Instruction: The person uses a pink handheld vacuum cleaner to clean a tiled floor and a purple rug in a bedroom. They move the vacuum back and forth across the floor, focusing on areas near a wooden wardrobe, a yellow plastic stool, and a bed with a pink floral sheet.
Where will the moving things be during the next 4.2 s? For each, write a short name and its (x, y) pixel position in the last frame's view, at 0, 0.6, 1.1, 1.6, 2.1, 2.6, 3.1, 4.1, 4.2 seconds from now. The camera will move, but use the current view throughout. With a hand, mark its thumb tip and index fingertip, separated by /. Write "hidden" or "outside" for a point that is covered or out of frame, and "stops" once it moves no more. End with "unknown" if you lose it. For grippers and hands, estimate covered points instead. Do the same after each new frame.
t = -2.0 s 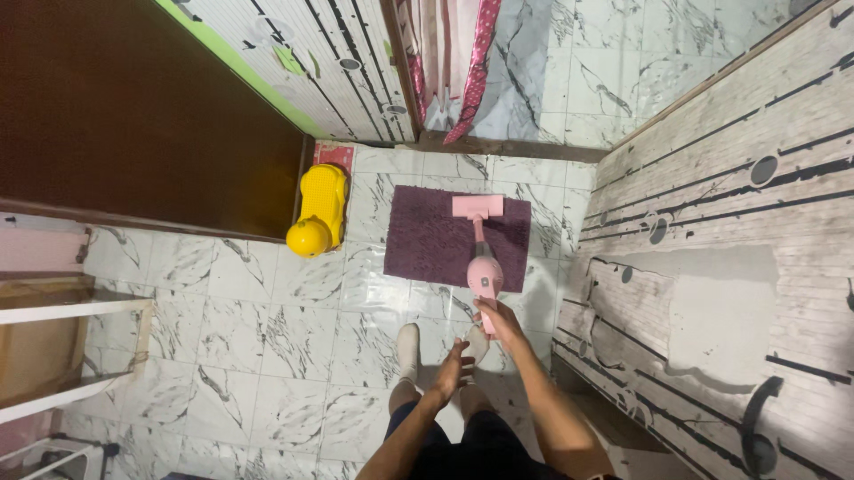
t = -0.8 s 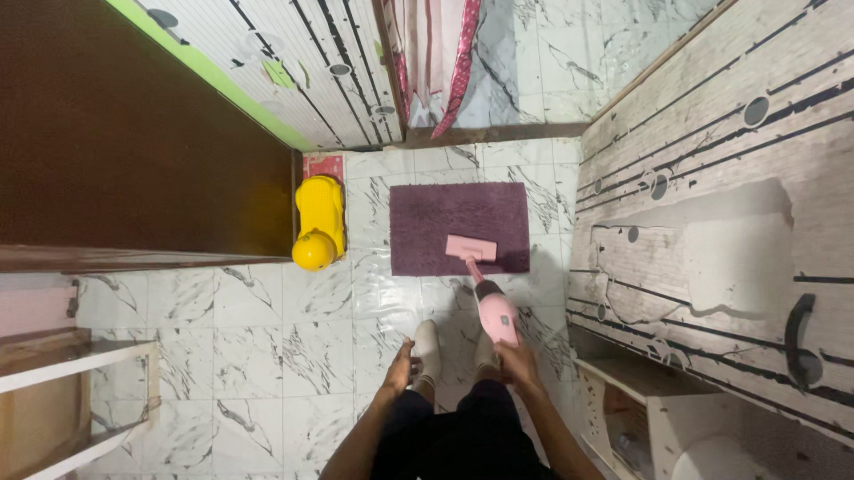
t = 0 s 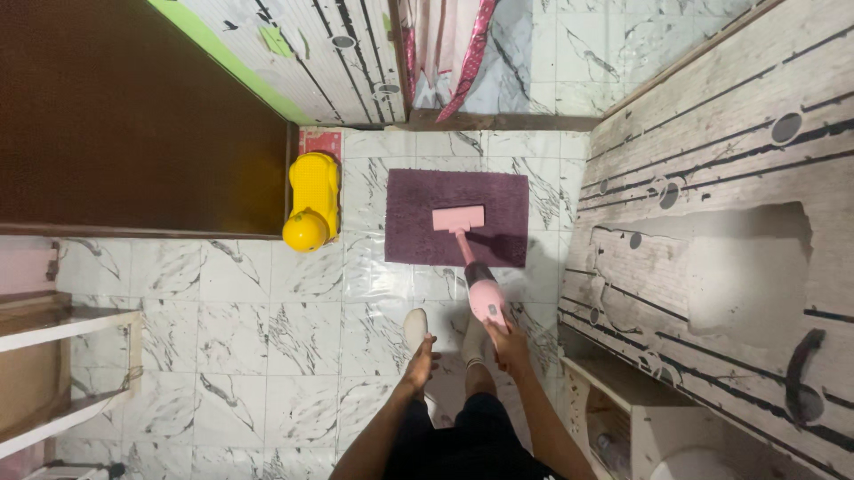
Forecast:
pink handheld vacuum cleaner: (482, 285) (521, 312) (550, 247) (549, 325) (565, 331) (553, 247) (542, 310) (542, 244) (544, 254)
left hand: (428, 331)/(435, 334) (471, 320)/(479, 320) (539, 289)/(536, 286) (535, 346)/(530, 331) (504, 320)/(503, 321) (491, 323)/(491, 322) stops
right hand: (485, 321)/(494, 309) (540, 350)/(539, 347) (561, 276)/(553, 274) (567, 364)/(564, 357) (595, 371)/(591, 366) (564, 277)/(561, 277) (562, 344)/(559, 363) (554, 268)/(551, 291) (555, 278)/(552, 301)

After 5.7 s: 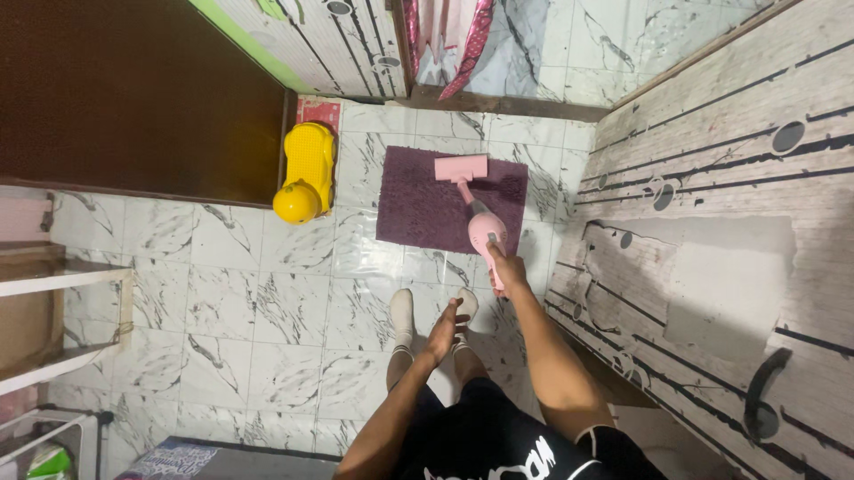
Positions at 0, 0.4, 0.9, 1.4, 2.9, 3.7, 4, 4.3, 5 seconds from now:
pink handheld vacuum cleaner: (482, 220) (466, 268) (464, 312) (405, 289) (409, 310) (397, 254) (394, 289) (386, 249) (369, 229)
left hand: (451, 302)/(460, 301) (452, 301)/(459, 299) (412, 316)/(431, 316) (333, 317)/(358, 315) (422, 339)/(405, 322) (399, 262)/(390, 262) (390, 302)/(402, 310) (373, 263)/(382, 261) (358, 238)/(361, 241)
right hand: (489, 243)/(490, 267) (474, 297)/(474, 320) (473, 339)/(473, 370) (410, 309)/(410, 336) (410, 360)/(403, 369) (411, 284)/(398, 308) (408, 319)/(396, 343) (407, 286)/(390, 310) (397, 258)/(376, 281)

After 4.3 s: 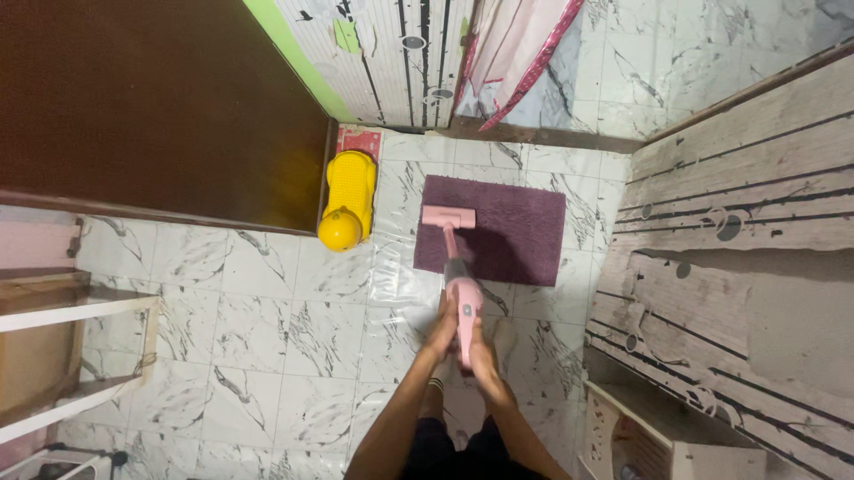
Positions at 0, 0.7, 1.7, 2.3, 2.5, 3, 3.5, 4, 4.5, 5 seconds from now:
pink handheld vacuum cleaner: (458, 279) (439, 258) (442, 232) (454, 239) (458, 259) (458, 255) (459, 317) (456, 319) (444, 335) (352, 343)
left hand: (449, 293)/(449, 289) (433, 266)/(427, 269) (450, 238)/(431, 237) (461, 253)/(439, 247) (465, 277)/(443, 270) (466, 270)/(445, 263) (464, 334)/(450, 323) (458, 334)/(441, 327) (449, 341)/(440, 339) (354, 353)/(344, 350)
right hand: (480, 317)/(457, 340) (466, 288)/(442, 309) (464, 258)/(445, 278) (475, 273)/(456, 296) (479, 296)/(460, 316) (478, 290)/(459, 314) (480, 357)/(457, 381) (472, 351)/(451, 378) (460, 357)/(446, 390) (364, 366)/(375, 391)

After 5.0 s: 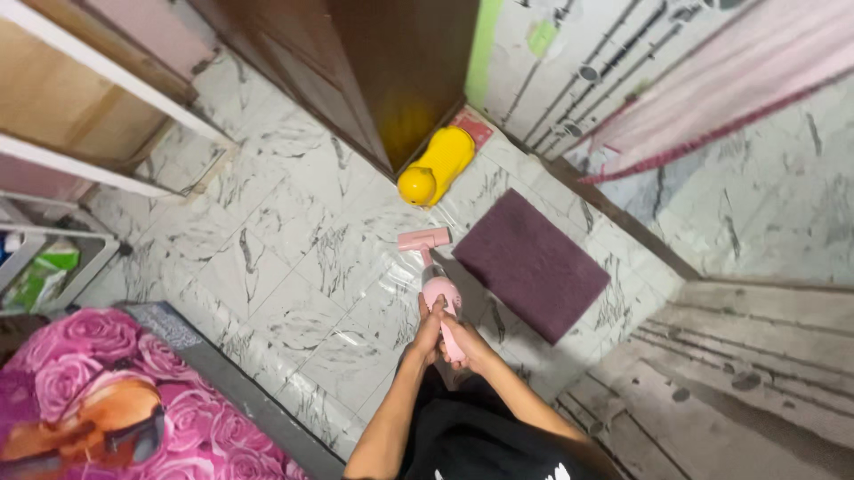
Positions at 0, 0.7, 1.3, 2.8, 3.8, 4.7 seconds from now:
pink handheld vacuum cleaner: (438, 287) (285, 308) (182, 296) (30, 340) (35, 294) (30, 285)
left hand: (439, 294)/(422, 292) (301, 322)/(296, 325) (196, 294)/(211, 308) (33, 330)/(67, 336) (36, 293)/(59, 301) (32, 296)/(52, 300)
right hand: (443, 308)/(440, 333) (320, 335)/(332, 347) (207, 292)/(232, 299) (36, 317)/(73, 311) (56, 282)/(85, 288) (57, 286)/(77, 295)

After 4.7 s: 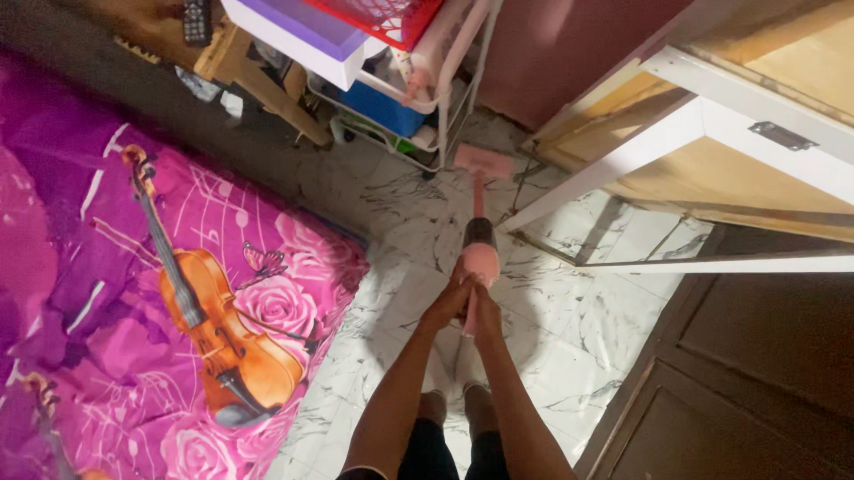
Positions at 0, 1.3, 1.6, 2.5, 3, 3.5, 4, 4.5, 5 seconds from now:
pink handheld vacuum cleaner: (479, 245) (482, 184) (458, 235) (483, 194) (474, 222) (492, 181) (487, 192) (471, 208) (466, 232)
left hand: (473, 276)/(459, 258) (480, 198)/(469, 180) (445, 271)/(437, 253) (470, 228)/(464, 208) (463, 259)/(454, 239) (483, 203)/(467, 197) (486, 216)/(464, 207) (465, 239)/(449, 227) (459, 258)/(440, 248)
right hand: (481, 282)/(467, 292) (485, 207)/(461, 235) (462, 271)/(438, 286) (471, 235)/(461, 247) (464, 273)/(453, 281) (487, 220)/(476, 231) (485, 227)/(472, 237) (471, 250)/(459, 260) (462, 271)/(449, 278)

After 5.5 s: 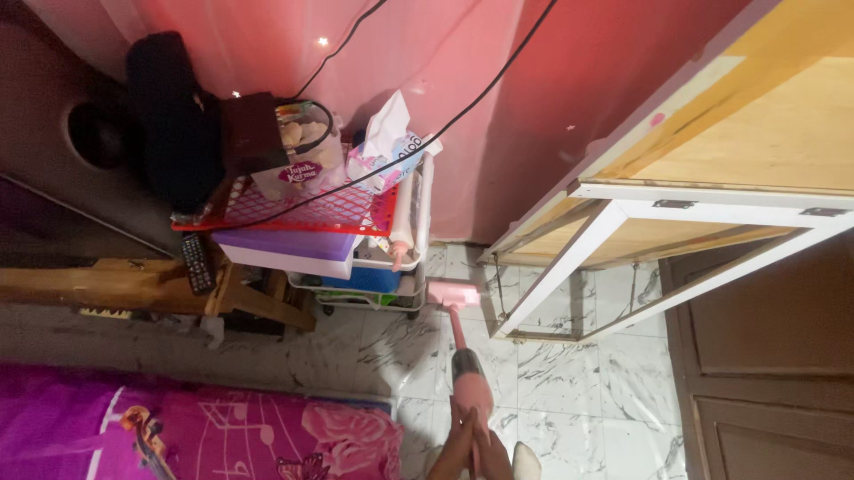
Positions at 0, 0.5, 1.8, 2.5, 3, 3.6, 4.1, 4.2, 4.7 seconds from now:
pink handheld vacuum cleaner: (468, 375) (463, 319) (470, 344) (469, 332) (470, 368) (470, 314) (466, 325) (469, 332) (491, 406)
left hand: (475, 397)/(454, 385) (468, 341)/(449, 331) (476, 370)/(455, 361) (475, 357)/(456, 351) (475, 402)/(457, 391) (468, 339)/(456, 335) (474, 352)/(455, 342) (479, 353)/(460, 346) (516, 432)/(496, 428)
right hand: (474, 412)/(476, 417) (474, 357)/(461, 371) (483, 397)/(470, 401) (472, 388)/(473, 386) (474, 440)/(475, 436) (491, 347)/(473, 367) (492, 364)/(479, 383) (495, 367)/(482, 390) (530, 433)/(523, 452)

